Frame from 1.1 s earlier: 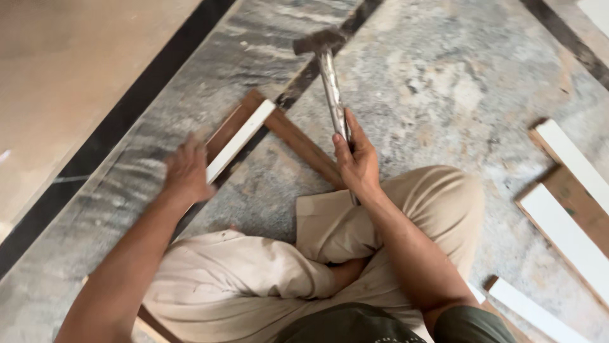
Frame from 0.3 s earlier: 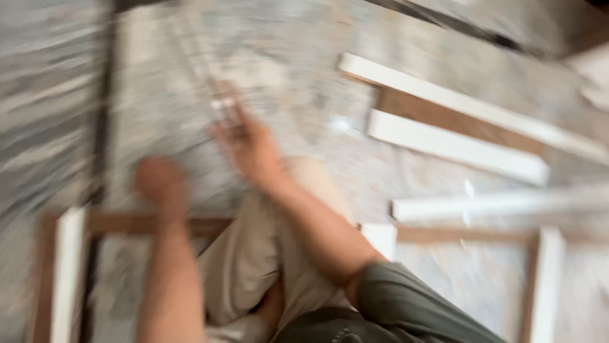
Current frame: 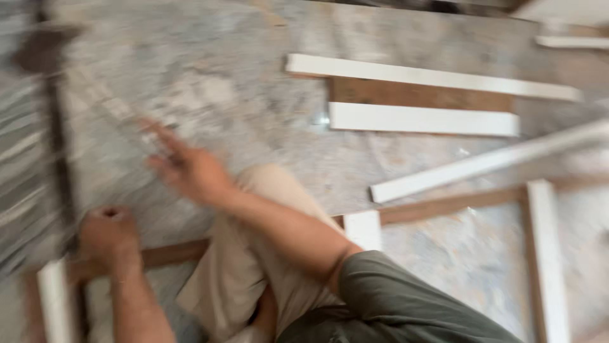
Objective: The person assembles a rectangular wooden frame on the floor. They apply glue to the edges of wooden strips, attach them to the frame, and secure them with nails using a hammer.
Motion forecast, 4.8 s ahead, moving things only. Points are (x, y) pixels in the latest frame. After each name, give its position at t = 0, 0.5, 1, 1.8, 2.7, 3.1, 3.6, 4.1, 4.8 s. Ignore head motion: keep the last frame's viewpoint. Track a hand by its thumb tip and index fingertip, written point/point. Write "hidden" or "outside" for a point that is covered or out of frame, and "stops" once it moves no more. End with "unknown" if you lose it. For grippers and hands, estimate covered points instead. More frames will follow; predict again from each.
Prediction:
metal-handled hammer: (107, 103) (185, 141) outside outside outside outside outside outside outside
left hand: (116, 215)/(114, 221) outside outside outside outside outside outside outside outside
right hand: (163, 166)/(164, 132) (157, 136)/(168, 138) outside outside outside outside outside outside outside

